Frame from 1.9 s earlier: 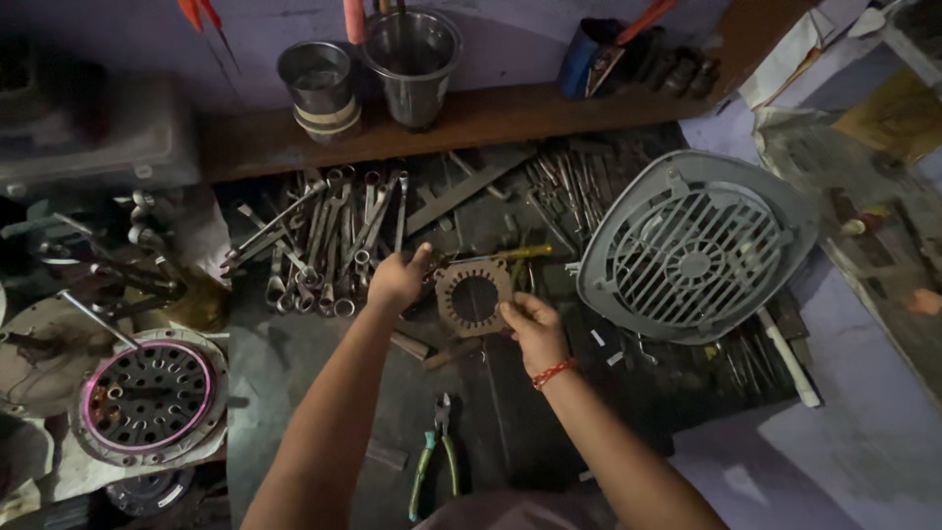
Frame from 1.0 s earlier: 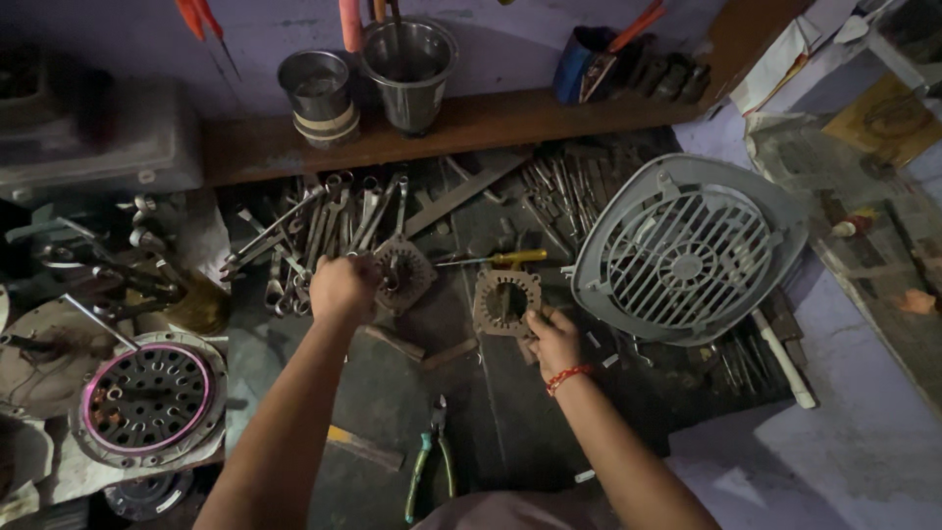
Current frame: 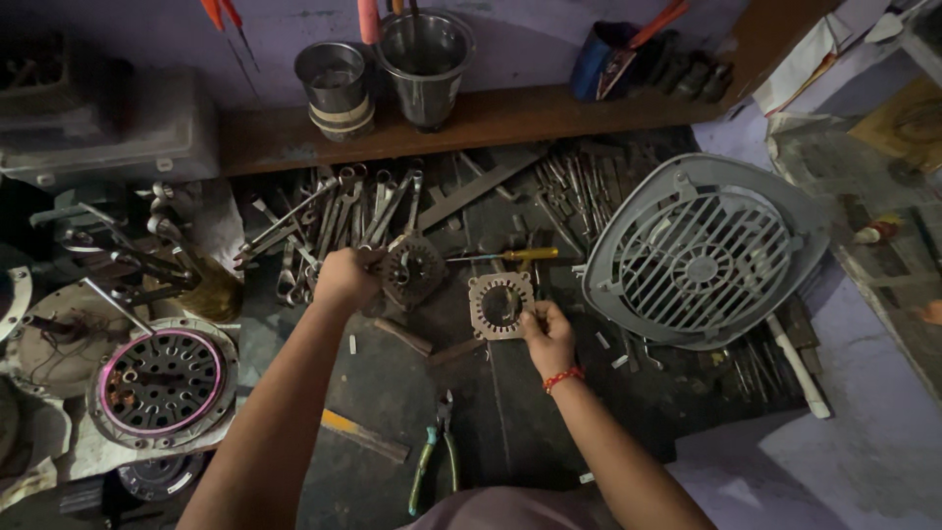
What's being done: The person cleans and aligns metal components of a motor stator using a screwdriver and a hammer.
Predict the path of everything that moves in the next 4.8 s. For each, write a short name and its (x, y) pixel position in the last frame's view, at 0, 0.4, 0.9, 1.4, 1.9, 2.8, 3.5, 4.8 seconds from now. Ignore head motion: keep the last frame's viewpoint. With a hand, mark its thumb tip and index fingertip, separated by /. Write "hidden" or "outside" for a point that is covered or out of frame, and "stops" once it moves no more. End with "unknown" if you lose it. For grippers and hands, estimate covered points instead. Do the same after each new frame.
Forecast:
thin slotted stator lamination plate: (500, 305) (498, 313) (503, 317) (496, 322) (459, 314) (407, 265) (413, 261) (428, 260)
left hand: (382, 272)/(383, 250) (395, 265)/(389, 251) (398, 268)/(397, 251) (409, 273)/(410, 237) (406, 267)/(414, 251) (410, 280)/(411, 260) (409, 276)/(407, 252) (420, 270)/(411, 263)
right hand: (525, 314)/(526, 311) (524, 317)/(526, 314) (529, 319)/(531, 317) (520, 322)/(523, 320) (485, 289)/(478, 281) (432, 259)/(412, 252) (434, 261)/(428, 246) (458, 265)/(450, 246)

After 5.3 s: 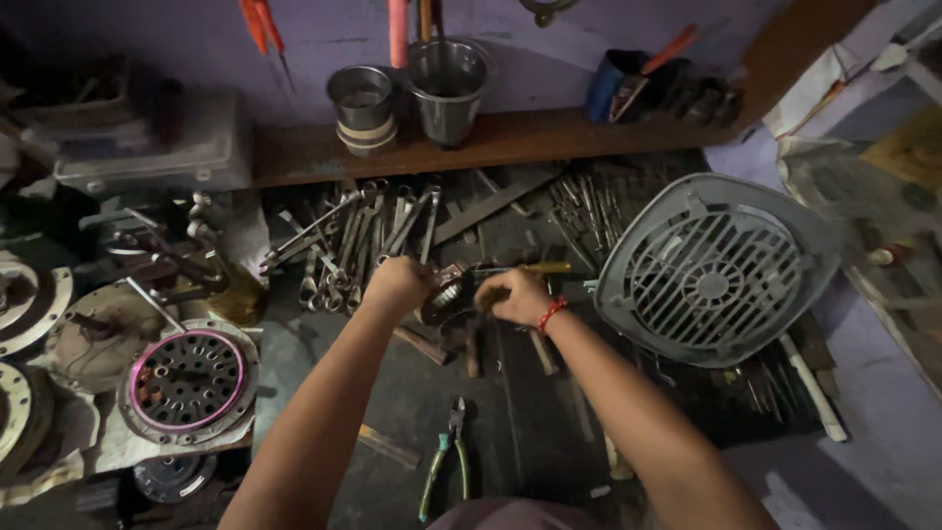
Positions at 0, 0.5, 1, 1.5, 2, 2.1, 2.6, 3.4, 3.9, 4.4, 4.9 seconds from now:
thin slotted stator lamination plate: (468, 318) (467, 351) stops
thin slotted stator lamination plate: hidden hidden hidden (467, 337) (493, 294) (496, 292) (534, 279) hidden hidden hidden hidden
left hand: (437, 280)/(425, 283) (435, 278)/(434, 276) (464, 272)/(432, 289) (439, 251)/(418, 275) (450, 260)/(437, 286) (456, 265)/(438, 283) (440, 294)/(430, 284) (429, 283)/(421, 276) (453, 270)/(433, 281) (451, 274)/(443, 272) (462, 286)/(441, 286)
right hand: (493, 312)/(480, 302) (468, 290)/(476, 276) (469, 298)/(479, 287) (470, 345)/(477, 335) (524, 289)/(530, 279) (526, 287)/(531, 275) (565, 283)/(564, 275) (525, 309)/(532, 288) (525, 307)/(544, 282) (525, 317)/(532, 279) (520, 325)/(519, 301)

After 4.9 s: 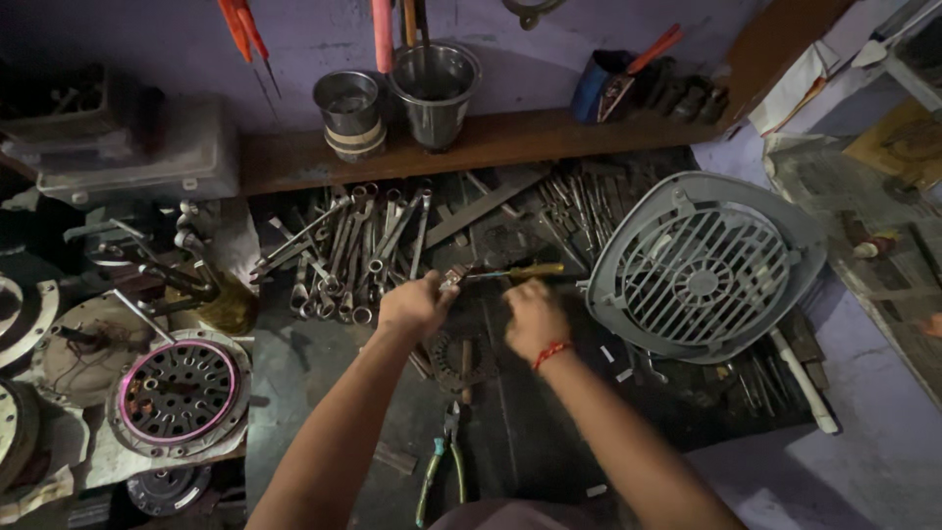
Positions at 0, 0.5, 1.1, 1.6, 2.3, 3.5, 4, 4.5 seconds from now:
thin slotted stator lamination plate: (461, 359) (464, 363) (501, 289) (479, 321) (465, 329) (467, 326) (464, 325) (451, 331)
thick laminated stator core: (447, 283) (445, 283) (450, 290) (429, 285) stops
left hand: (455, 289)/(435, 289) (450, 284)/(431, 286) (474, 313)/(446, 276) (435, 321)/(423, 259) (434, 323)/(434, 315) (444, 344)/(438, 324) (442, 340)/(440, 323) (438, 344)/(437, 330)
right hand: (514, 327)/(513, 302) (477, 364)/(476, 324) (521, 303)/(524, 289) (500, 327)/(498, 313) (502, 343)/(501, 318) (485, 346)/(475, 343) (472, 366)/(465, 351) (492, 349)/(478, 344)

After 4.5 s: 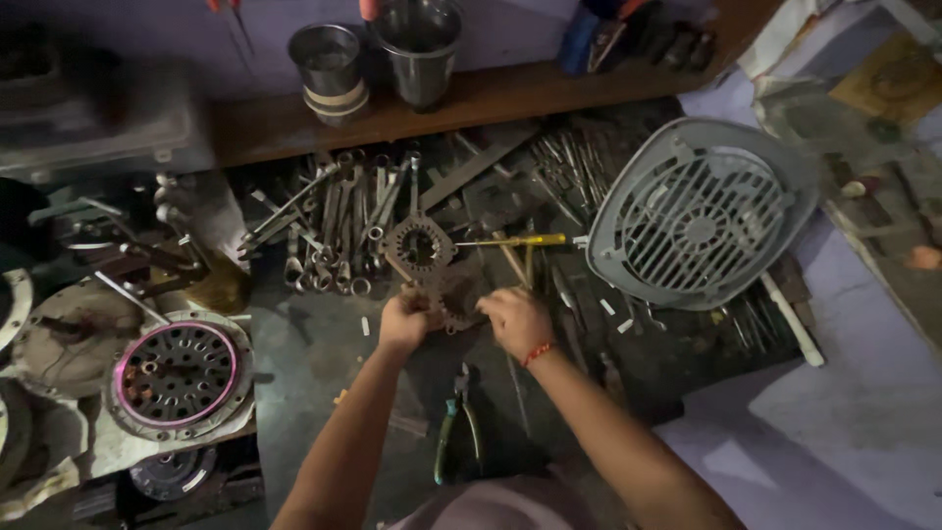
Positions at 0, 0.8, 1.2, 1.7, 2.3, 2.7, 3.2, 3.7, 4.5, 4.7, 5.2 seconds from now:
thin slotted stator lamination plate: (453, 299) (461, 303) (459, 304) (468, 309) (452, 319) (450, 317) (446, 318) (447, 318) (441, 310) stops
thick laminated stator core: (418, 247) (418, 247) (423, 253) (440, 229) (434, 222) stops
left hand: (435, 314)/(432, 300) (408, 280)/(397, 266) (403, 238)/(400, 230) (425, 210)/(435, 206) (448, 358)/(420, 302) (454, 349)/(422, 294) (439, 330)/(429, 295) (428, 334)/(436, 304) (440, 343)/(420, 292) (447, 350)/(411, 292) (438, 346)/(413, 291)
right hand: (491, 314)/(478, 311) (486, 316)/(488, 312) (485, 317)/(486, 315) (487, 319)/(489, 320) (484, 320)/(485, 317) (467, 330)/(467, 327) (456, 342)/(458, 340) (471, 323)/(468, 320) (465, 309)/(458, 309) (448, 334)/(449, 330) (453, 319)/(458, 318)

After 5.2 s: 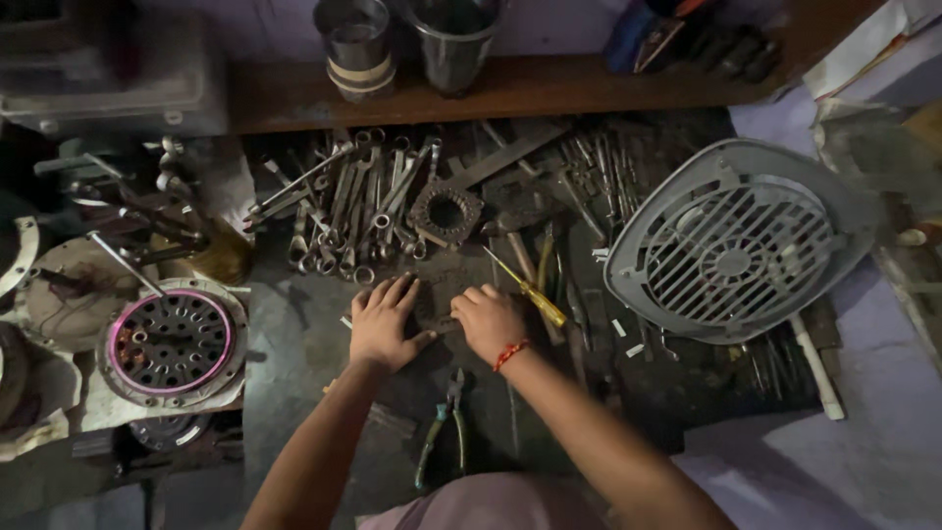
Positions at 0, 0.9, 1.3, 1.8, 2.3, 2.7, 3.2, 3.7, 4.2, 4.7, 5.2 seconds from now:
yellow-handled screwdriver: (528, 290) (528, 290) (528, 290) (528, 290) (528, 290) (528, 290) (528, 290) (528, 290) (486, 290) (525, 223) (533, 206)
left hand: (431, 340)/(414, 280) (422, 316)/(410, 288) (422, 314)/(410, 287) (408, 312)/(412, 284) (405, 311)/(410, 284) (408, 311)/(409, 289) (415, 312)/(409, 290) (415, 309)/(408, 289) (413, 306)/(408, 292) (443, 344)/(421, 281) (420, 332)/(413, 280)
right hand: (451, 314)/(455, 314) (430, 365)/(434, 355) (447, 344)/(445, 321) (452, 321)/(449, 315) (460, 303)/(461, 303) (468, 321)/(446, 316) (455, 323)/(447, 320) (457, 315)/(456, 314) (479, 303)/(507, 284) (518, 247)/(529, 241) (464, 305)/(450, 301)

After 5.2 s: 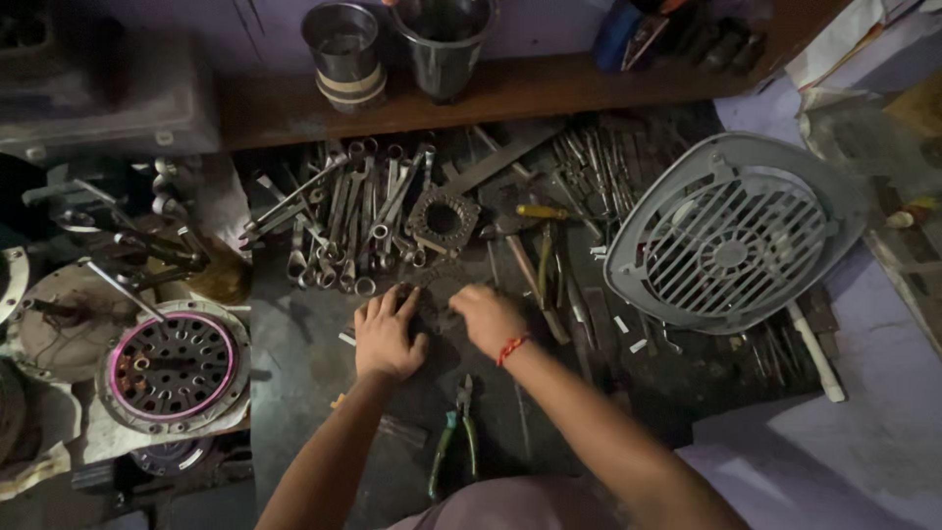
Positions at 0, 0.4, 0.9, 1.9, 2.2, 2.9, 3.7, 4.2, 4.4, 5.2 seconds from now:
left hand: (425, 338)/(415, 286) (417, 327)/(415, 285) (417, 325)/(414, 287) (423, 334)/(425, 290) (424, 331)/(421, 288) (425, 329)/(418, 287) (410, 322)/(427, 302) (409, 328)/(420, 307) (405, 338)/(420, 305) (425, 338)/(431, 298)
right hand: (467, 310)/(453, 306) (458, 314)/(453, 312) (463, 298)/(460, 298) (458, 320)/(448, 316) (449, 340)/(441, 337) (454, 324)/(447, 323) (452, 357)/(451, 343) (455, 326)/(462, 303) (458, 302)/(461, 293) (474, 302)/(480, 297)

